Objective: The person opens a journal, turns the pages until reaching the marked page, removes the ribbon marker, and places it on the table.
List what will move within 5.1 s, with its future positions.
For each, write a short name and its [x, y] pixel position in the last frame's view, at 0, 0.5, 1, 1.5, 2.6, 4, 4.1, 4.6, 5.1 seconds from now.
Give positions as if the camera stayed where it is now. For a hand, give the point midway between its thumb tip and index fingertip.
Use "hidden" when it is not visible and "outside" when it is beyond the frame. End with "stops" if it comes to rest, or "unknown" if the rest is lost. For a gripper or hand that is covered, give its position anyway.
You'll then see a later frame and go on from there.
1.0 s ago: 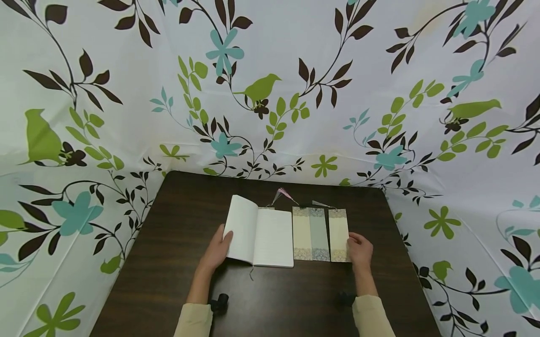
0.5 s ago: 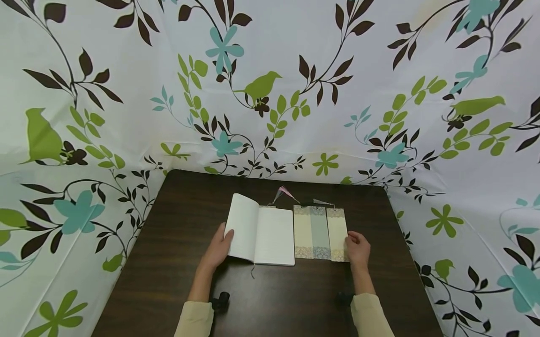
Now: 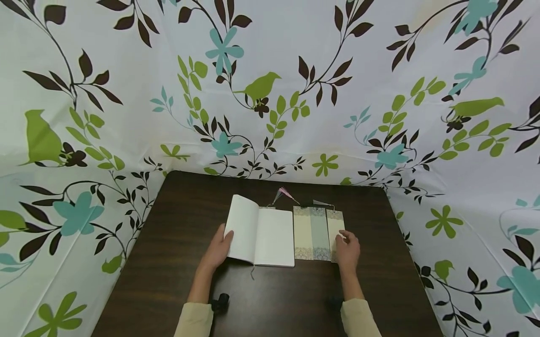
left hand: [227, 229] [228, 230] [226, 229] [226, 229] [225, 229] [225, 231] [223, 229] [229, 237] [226, 240]
right hand: [341, 237] [303, 240] [263, 254] [264, 256] [269, 266] [248, 246] [246, 247] [243, 252] [255, 256]

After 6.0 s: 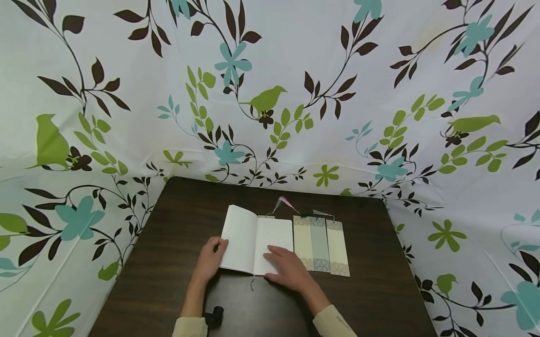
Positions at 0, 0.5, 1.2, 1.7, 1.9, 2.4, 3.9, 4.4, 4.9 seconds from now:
right hand: [261, 268] [266, 276] [274, 263] [276, 243] [265, 244] [248, 251] [264, 266] [265, 268] [271, 271]

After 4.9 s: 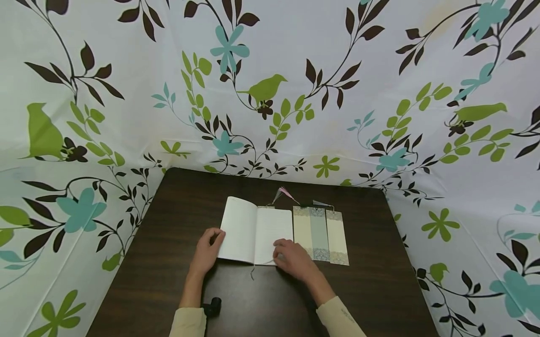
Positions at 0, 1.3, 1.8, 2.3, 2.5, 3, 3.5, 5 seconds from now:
right hand: [272, 263] [255, 247] [243, 253] [245, 252] [251, 252] [263, 256] [263, 260] [276, 234]

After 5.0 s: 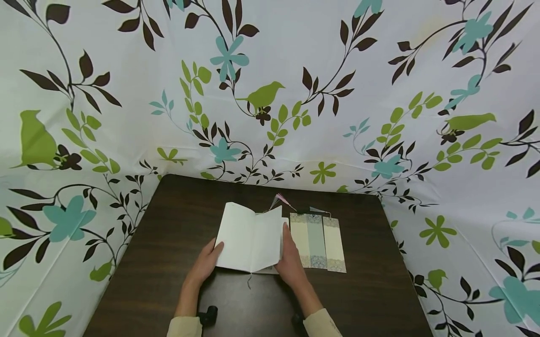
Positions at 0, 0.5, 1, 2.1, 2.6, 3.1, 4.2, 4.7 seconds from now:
cream bookmark with patterned ends and tassel: hidden [264, 238] [264, 238] [263, 244] [263, 243] [274, 235] [332, 234] [349, 238]
right hand: [273, 240] [247, 257] [239, 265] [268, 248] [266, 253] [282, 245] [342, 245] [360, 250]

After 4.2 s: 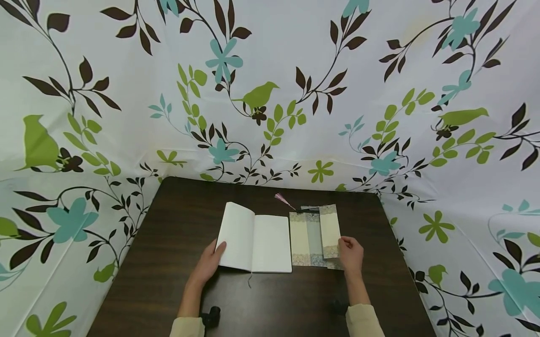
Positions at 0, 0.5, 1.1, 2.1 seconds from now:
cream bookmark with patterned ends and tassel: [331, 231] [347, 235] [353, 241] [352, 243]
right hand: [341, 242] [359, 247] [367, 255] [369, 253]

